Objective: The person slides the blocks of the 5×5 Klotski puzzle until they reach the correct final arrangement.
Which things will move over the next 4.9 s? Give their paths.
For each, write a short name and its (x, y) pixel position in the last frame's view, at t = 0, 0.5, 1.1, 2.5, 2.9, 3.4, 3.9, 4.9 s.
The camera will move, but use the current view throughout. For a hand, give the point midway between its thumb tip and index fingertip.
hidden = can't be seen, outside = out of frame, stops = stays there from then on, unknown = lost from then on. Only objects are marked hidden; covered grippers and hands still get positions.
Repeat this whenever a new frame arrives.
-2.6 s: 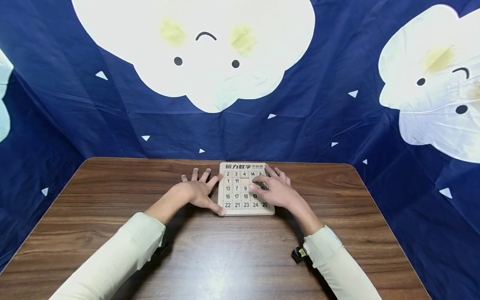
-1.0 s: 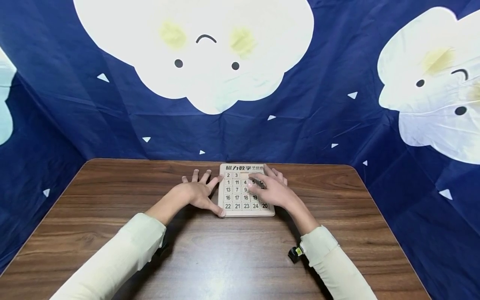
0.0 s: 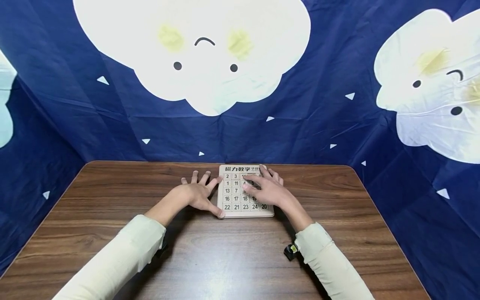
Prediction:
number 5 tile: (252, 183) (252, 183) (252, 176) (252, 176) (252, 176) (252, 176) (252, 177) (260, 176)
right hand: (238, 183) (244, 190) (245, 184) (249, 185) (251, 185) (252, 191) (244, 183) (240, 183)

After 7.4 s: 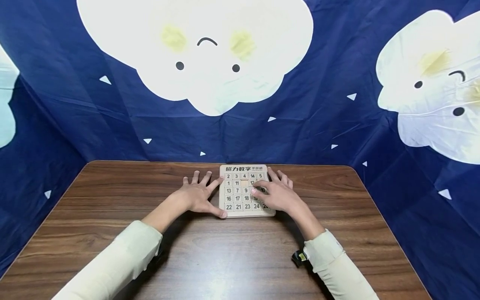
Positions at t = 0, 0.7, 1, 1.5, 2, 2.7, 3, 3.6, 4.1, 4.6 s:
right hand: (246, 189) (246, 181) (247, 183) (248, 189) (242, 183) (243, 182) (243, 181) (234, 181) (237, 182) (228, 183)

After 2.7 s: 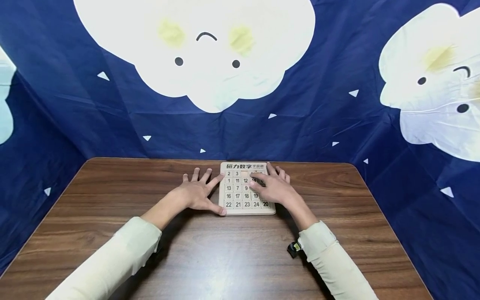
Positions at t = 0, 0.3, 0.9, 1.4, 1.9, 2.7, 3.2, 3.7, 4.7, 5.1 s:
right hand: (243, 179) (243, 179) (235, 178) (237, 180) (228, 180) (231, 179) (223, 188) (222, 184) (253, 184) (258, 187)

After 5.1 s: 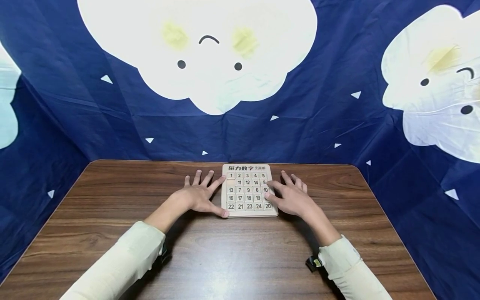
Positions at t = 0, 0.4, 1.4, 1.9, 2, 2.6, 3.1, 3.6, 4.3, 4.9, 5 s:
right hand: (261, 189) (254, 193) (226, 196) (226, 188) (227, 188) (230, 196) (230, 195) (237, 196) stops

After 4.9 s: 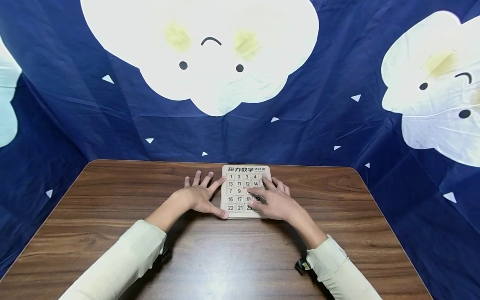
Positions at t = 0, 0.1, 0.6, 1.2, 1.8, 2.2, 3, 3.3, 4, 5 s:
right hand: (242, 196) (240, 197) (245, 189) (247, 192) (242, 192) (242, 190) (234, 191) (231, 191) (233, 198) unknown

